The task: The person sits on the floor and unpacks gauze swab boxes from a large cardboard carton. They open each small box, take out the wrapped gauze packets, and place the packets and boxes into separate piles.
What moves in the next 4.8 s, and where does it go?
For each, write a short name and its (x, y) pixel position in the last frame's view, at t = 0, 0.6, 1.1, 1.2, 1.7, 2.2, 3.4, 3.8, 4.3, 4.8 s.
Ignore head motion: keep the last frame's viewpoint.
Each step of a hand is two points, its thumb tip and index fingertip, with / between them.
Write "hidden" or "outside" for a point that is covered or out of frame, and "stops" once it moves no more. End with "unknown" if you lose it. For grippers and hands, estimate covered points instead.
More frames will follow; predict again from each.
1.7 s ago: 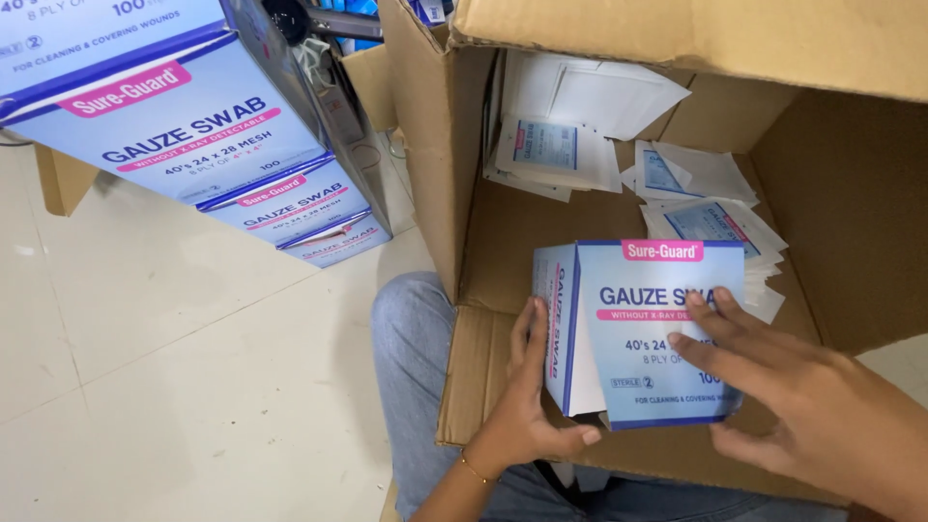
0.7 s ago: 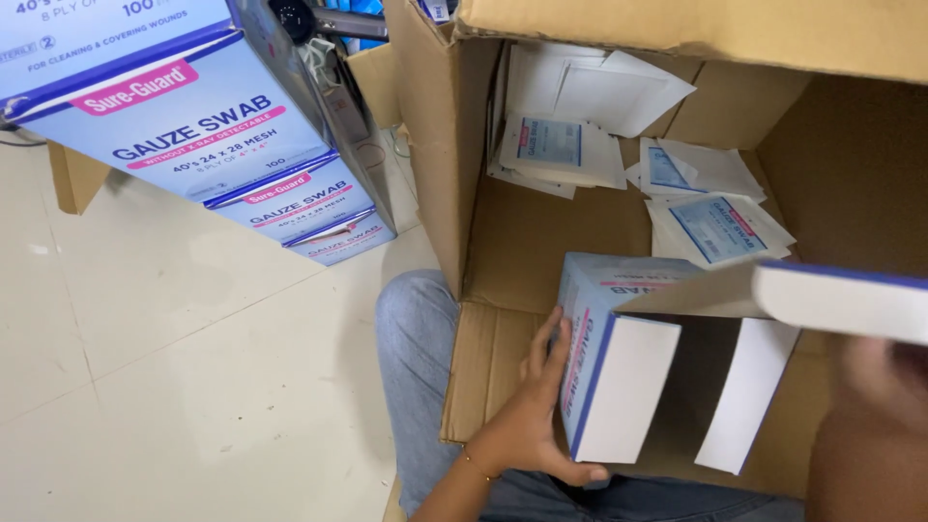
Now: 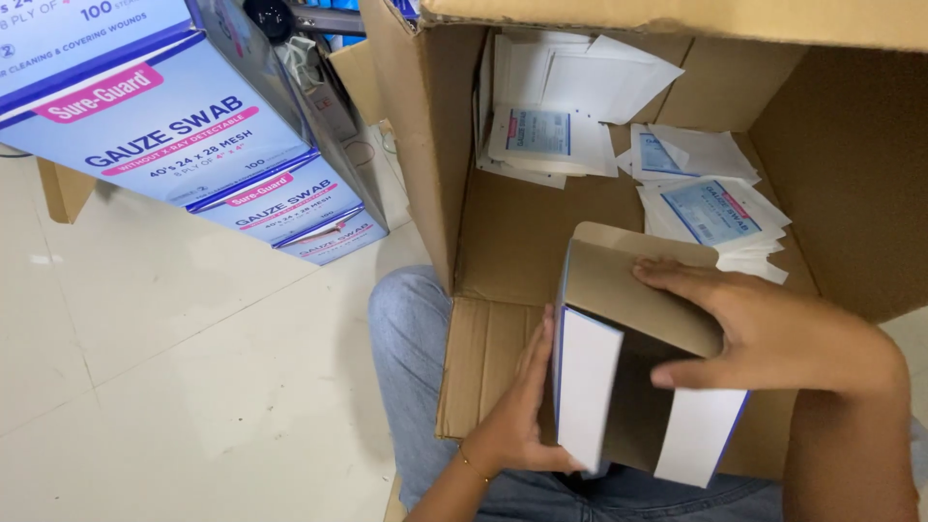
small blue gauze swab box: (645, 370) (601, 351) (631, 364) (634, 365) (614, 343) (650, 330) (520, 364) (520, 367) (526, 353) (514, 331)
white and blue gauze packet: (551, 138) (551, 138) (551, 138) (551, 138) (551, 138) (551, 138) (537, 165) (563, 171) hidden hidden
left hand: (589, 460)/(541, 316) (533, 371)/(513, 321) (545, 358)/(529, 359) (547, 361)/(534, 357) (529, 340)/(514, 341) (611, 380)/(589, 371) (515, 360)/(511, 338) (512, 345)/(516, 325) (517, 338)/(518, 322) (511, 333)/(507, 330)
right hand: (657, 372)/(643, 267) (624, 324)/(637, 261) (654, 365)/(656, 267) (674, 376)/(698, 261) (727, 350)/(754, 282) (691, 334)/(706, 318) (569, 187)/(557, 157) (617, 185)/(606, 156) (659, 252)/(693, 191) (583, 186)/(607, 149)

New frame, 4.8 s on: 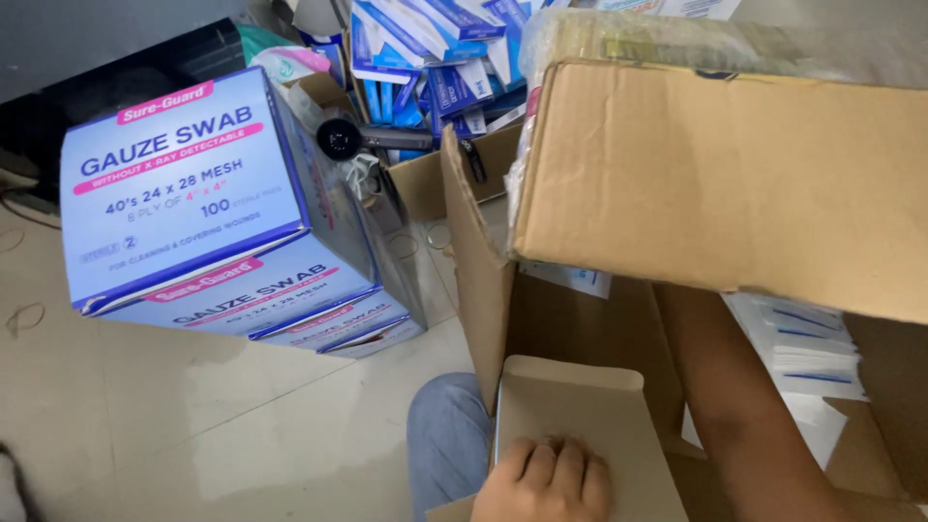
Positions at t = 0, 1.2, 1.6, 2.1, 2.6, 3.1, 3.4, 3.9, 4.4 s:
small blue gauze swab box: (583, 464) (585, 484) (585, 489) (582, 473) (581, 470) (582, 471) (581, 472) (576, 457) (568, 475)
white and blue gauze packet: (566, 278) (566, 278) (566, 278) (566, 278) (566, 278) (566, 278) (566, 278) (673, 340) (818, 423)
white and blue gauze packet: hidden hidden hidden hidden hidden (832, 414) (888, 466) stops
white and blue gauze packet: hidden (805, 434) (870, 446) stops
left hand: (580, 467)/(575, 461) (578, 484)/(578, 457) (581, 484)/(582, 460) (581, 479)/(578, 455) (579, 471)/(579, 448) (578, 467)/(579, 444) (576, 470)/(577, 449) (569, 462)/(569, 449) (560, 461)/(568, 443)
right hand: (631, 268)/(654, 230) (797, 360)/(783, 346) (730, 313)/(731, 298) (528, 253)/(543, 231) (590, 257)/(588, 248) (790, 449)/(765, 446) (629, 337)/(624, 302) (596, 257)/(603, 238) (843, 399)/(801, 355)

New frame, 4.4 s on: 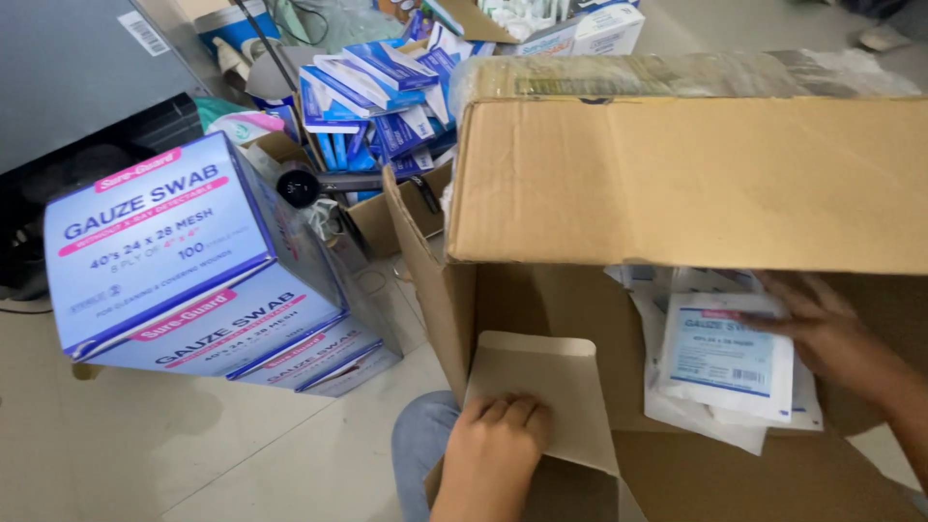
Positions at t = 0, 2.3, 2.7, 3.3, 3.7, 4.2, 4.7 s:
small blue gauze swab box: (539, 442) (675, 427) (649, 432) (609, 422) (574, 401) (561, 439) (573, 462)
large brown cardboard carton: (674, 290) (730, 339) (697, 312) (706, 330) (716, 353) (699, 393) (649, 345)
white and blue gauze packet: (728, 355) (860, 505) stops
left hand: (531, 431)/(537, 414) (582, 319)/(580, 329) (569, 316)/(562, 333) (565, 308)/(554, 318) (530, 300)/(520, 312) (498, 351)/(492, 372) (550, 421)/(549, 424)

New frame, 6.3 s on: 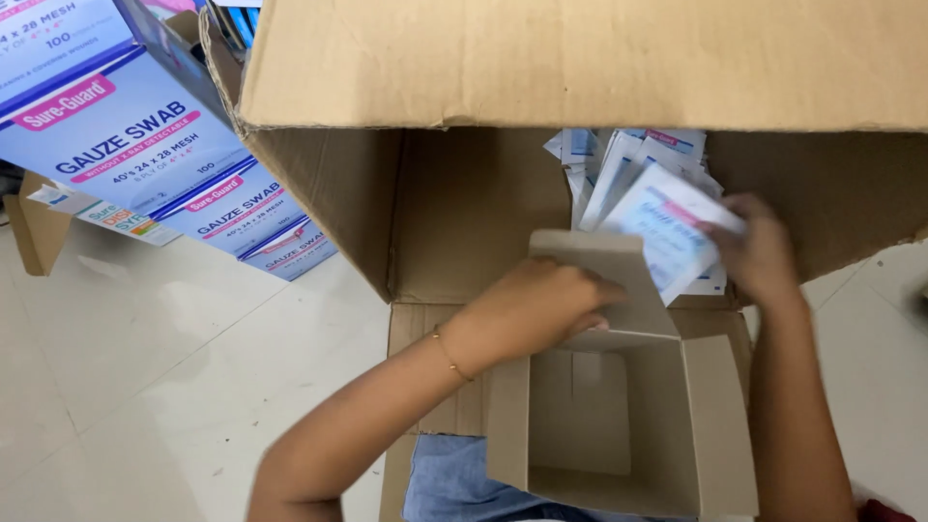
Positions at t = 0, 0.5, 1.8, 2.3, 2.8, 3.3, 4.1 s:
white and blue gauze packet: (667, 232) (764, 337) (610, 349) stops
white and blue gauze packet: (705, 276) (705, 276) (705, 276) (676, 250) (710, 188) (671, 334) (633, 355)
left hand: (597, 328)/(607, 308) (663, 352)/(743, 302) (606, 306)/(613, 295) (618, 298)/(617, 278) (664, 219)/(702, 141) (616, 299)/(617, 286) (555, 346)/(558, 352)
right hand: (705, 232)/(722, 212) (833, 349)/(831, 323) (711, 266)/(699, 245) (689, 258)/(687, 188) (774, 187)/(778, 178) (801, 349)/(793, 323) (677, 368)/(674, 365)

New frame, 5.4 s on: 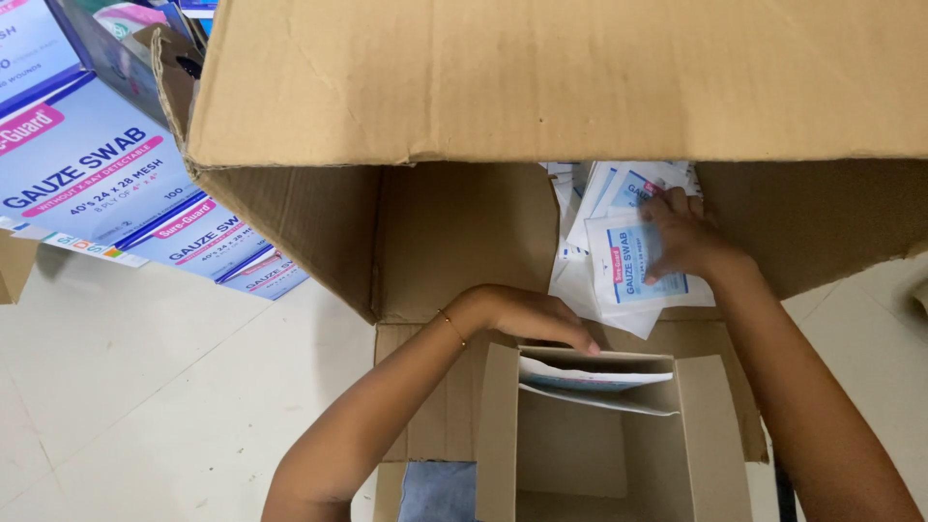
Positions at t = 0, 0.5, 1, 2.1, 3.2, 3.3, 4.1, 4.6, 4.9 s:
white and blue gauze packet: (638, 261) (629, 258) (614, 251) (629, 241) (637, 425) (644, 423) (607, 403) (584, 413) (584, 413)
white and blue gauze packet: hidden hidden hidden (660, 292) (660, 292) (660, 292) (660, 292) (649, 252) (657, 253)
left hand: (595, 353)/(579, 354) (593, 352)/(579, 349) (586, 276)/(584, 266) (585, 271)/(572, 237) (533, 386)/(621, 365) (540, 391)/(625, 376) (541, 408)/(533, 414) (605, 300)/(610, 280) (605, 290)/(613, 246)
right hand: (653, 288)/(642, 211) (640, 279)/(633, 207) (620, 277)/(626, 206) (649, 226)/(651, 207) (727, 430)/(745, 369) (740, 430)/(753, 374) (668, 425)/(657, 421) (650, 280)/(648, 192) (667, 239)/(669, 207)

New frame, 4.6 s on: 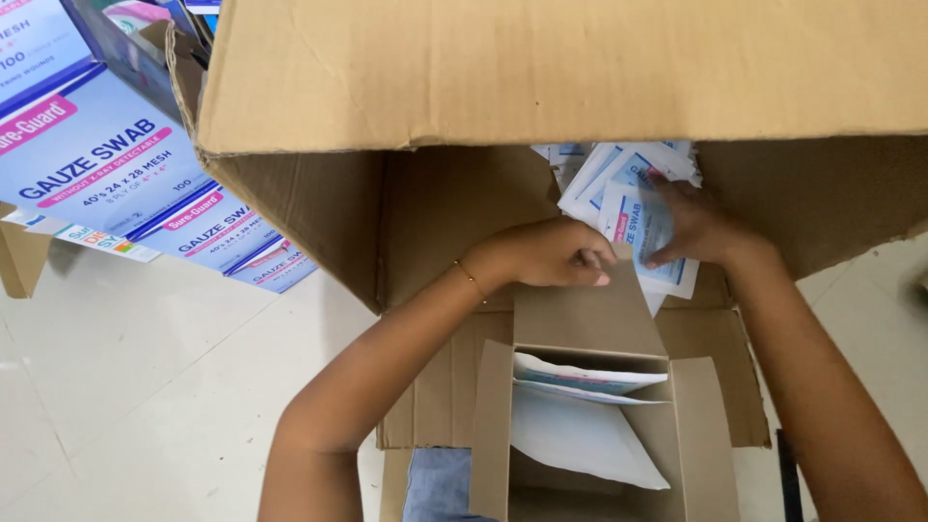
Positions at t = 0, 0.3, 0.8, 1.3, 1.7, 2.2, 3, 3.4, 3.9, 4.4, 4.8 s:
white and blue gauze packet: (650, 236) (658, 238) (726, 285) (646, 336) (608, 338) (614, 332) (635, 344) (608, 360) (591, 382) stops
white and blue gauze packet: (626, 174) (626, 174) (626, 174) (626, 174) (626, 174) (626, 174) (626, 174) (626, 174) (626, 174) (642, 203) (688, 182)
left hand: (606, 285)/(612, 266) (606, 276)/(614, 232) (604, 271)/(636, 219) (527, 326)/(590, 267) (506, 323)/(561, 275) (516, 315)/(578, 275) (528, 351)/(585, 328) (532, 358)/(553, 352) (572, 282)/(596, 265) (593, 218)/(592, 187) (609, 194)/(602, 187)
right hand: (652, 268)/(649, 179) (669, 226)/(671, 194) (788, 300)/(801, 278) (717, 365)/(765, 297) (693, 371)/(723, 304) (692, 367)/(729, 305) (705, 373)/(722, 330) (679, 378)/(677, 362) (691, 259)/(683, 246) (660, 221)/(697, 185) (737, 223)/(776, 190)

